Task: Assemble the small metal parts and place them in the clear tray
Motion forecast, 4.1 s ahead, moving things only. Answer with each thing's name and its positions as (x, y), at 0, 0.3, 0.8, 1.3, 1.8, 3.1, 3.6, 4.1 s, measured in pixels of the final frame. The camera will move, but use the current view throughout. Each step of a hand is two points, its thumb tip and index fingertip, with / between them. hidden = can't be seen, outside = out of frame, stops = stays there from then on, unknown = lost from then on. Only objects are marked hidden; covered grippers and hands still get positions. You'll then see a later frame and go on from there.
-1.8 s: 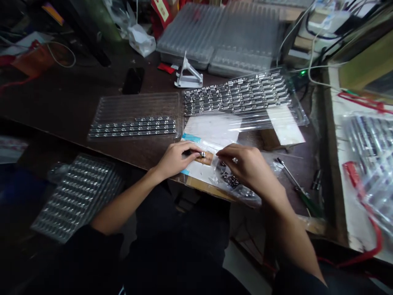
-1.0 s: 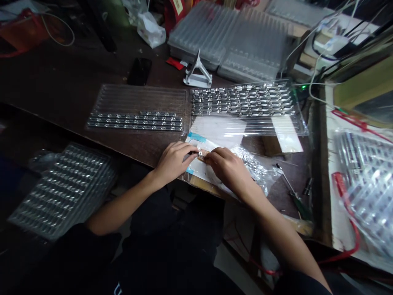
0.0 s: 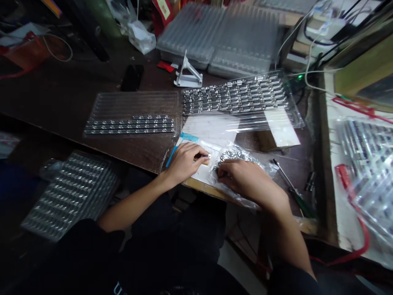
small chrome metal part: (207, 156) (207, 156) (187, 153) (172, 113) hidden hidden hidden hidden
left hand: (207, 157)/(206, 157) (207, 156)/(206, 157) (187, 154)/(186, 144) (172, 113)/(173, 112) (180, 113)/(182, 113) (197, 156)/(198, 155) (195, 152)/(196, 152) (199, 153)/(198, 152)
right hand: (224, 178)/(221, 178) (227, 172)/(226, 176) (202, 159)/(198, 159) (204, 156)/(197, 150) (227, 174)/(223, 173) (219, 156)/(212, 155) (206, 154)/(201, 155) (208, 161)/(207, 159)

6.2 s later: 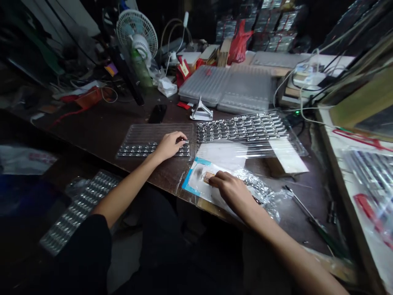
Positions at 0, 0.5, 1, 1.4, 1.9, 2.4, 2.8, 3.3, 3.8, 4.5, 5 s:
small chrome metal part: hidden hidden hidden hidden (213, 172) (212, 179) (203, 176) (220, 180) (219, 179) (211, 178) (197, 174)
left hand: (185, 141)/(187, 140) (183, 141)/(183, 142) (216, 142)/(218, 141) (254, 140)/(252, 138) (213, 170)/(216, 170) (213, 180)/(215, 180) (201, 176)/(203, 174) (221, 182)/(220, 180) (219, 181)/(218, 181) (210, 177)/(210, 177) (199, 177)/(198, 166)
right hand: (218, 183)/(209, 184) (223, 180)/(210, 176) (246, 199)/(242, 203) (243, 203)/(238, 202) (241, 194)/(235, 196) (227, 178)/(220, 178) (214, 183)/(210, 182) (232, 202)/(231, 203) (240, 200)/(235, 199) (234, 192)/(232, 194) (219, 183)/(210, 182)

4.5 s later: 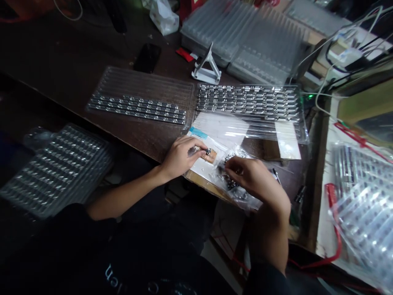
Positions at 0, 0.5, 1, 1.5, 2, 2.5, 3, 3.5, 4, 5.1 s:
small chrome metal part: (207, 152) (192, 145) (185, 103) hidden hidden hidden hidden hidden hidden hidden
left hand: (205, 151)/(206, 150) (194, 149)/(195, 137) (183, 103)/(184, 102) (183, 106)/(184, 104) (217, 122)/(217, 121) (214, 129)/(215, 129) (213, 144)/(214, 143) (216, 148)/(214, 146) (214, 152)/(213, 150) (214, 163)/(214, 163)
right hand: (227, 169)/(224, 170) (213, 157)/(203, 155) (217, 155)/(208, 148) (224, 175)/(218, 176) (229, 177)/(219, 174) (222, 178)/(216, 177) (223, 181)/(219, 183) (221, 178)/(218, 179) (226, 175)/(220, 171) (222, 178)/(219, 177)

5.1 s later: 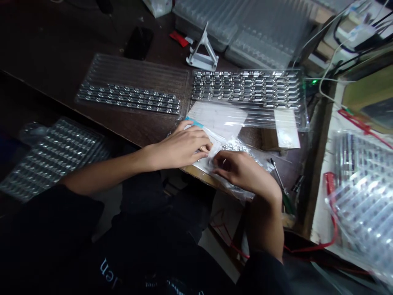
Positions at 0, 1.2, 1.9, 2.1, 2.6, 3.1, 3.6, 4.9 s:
small chrome metal part: hidden hidden (195, 136) (200, 140) (202, 143) (192, 139) (210, 143) (182, 134)
left hand: (209, 152)/(209, 153) (263, 107)/(266, 102) (195, 135)/(198, 134) (200, 139)/(201, 138) (202, 144)/(205, 142) (192, 141)/(193, 137) (213, 147)/(212, 144) (185, 137)/(184, 122)
right hand: (217, 168)/(215, 167) (231, 149)/(224, 149) (224, 140)/(216, 138) (224, 140)/(216, 139) (217, 144)/(210, 142) (203, 146)/(199, 145) (233, 167)/(229, 165) (204, 145)/(200, 144)

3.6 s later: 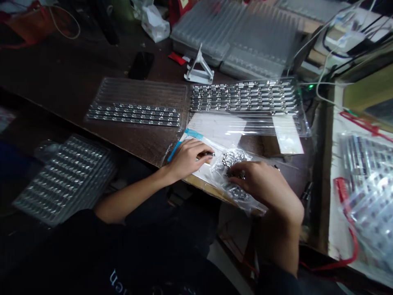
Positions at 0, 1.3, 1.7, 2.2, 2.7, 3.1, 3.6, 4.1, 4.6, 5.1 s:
small chrome metal part: (210, 153) (182, 146) (171, 133) (176, 108) hidden hidden hidden hidden hidden hidden
clear plastic bag of tiny metal pieces: (237, 175) (237, 175) (237, 175) (237, 175) (237, 175) (247, 181) (242, 177) (243, 179) (236, 178) (236, 179)
left hand: (213, 157)/(212, 154) (185, 148)/(183, 135) (171, 133)/(173, 129) (177, 107)/(180, 107) (176, 108)/(178, 109) (220, 181)/(223, 181) (222, 186)/(232, 170) (256, 121)/(261, 120) (281, 107)/(286, 112) (215, 145)/(216, 146)
right hand: (235, 176)/(231, 174) (204, 155)/(201, 154) (205, 156)/(203, 156) (206, 157)/(199, 155) (244, 174)/(237, 173) (251, 178)/(249, 172) (238, 172)/(237, 164) (242, 176)/(239, 178) (243, 176)/(237, 168) (260, 163)/(251, 155)

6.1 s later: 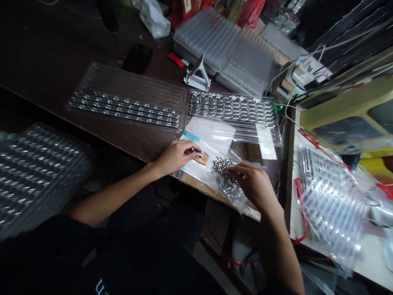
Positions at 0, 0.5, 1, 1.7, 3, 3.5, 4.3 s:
small chrome metal part: (199, 153) (200, 155) (200, 156) (204, 151) (201, 152) (195, 168) (176, 151)
left hand: (199, 153)/(201, 151) (199, 155)/(201, 153) (199, 158)/(201, 156) (204, 154)/(204, 152) (201, 149)/(203, 151) (199, 172)/(199, 164) (182, 155)/(184, 149)
right hand: (230, 171)/(227, 173) (218, 151)/(211, 151) (209, 155)/(204, 154) (222, 165)/(218, 165) (217, 154)/(213, 154) (214, 155)/(207, 154) (210, 155)/(204, 148)

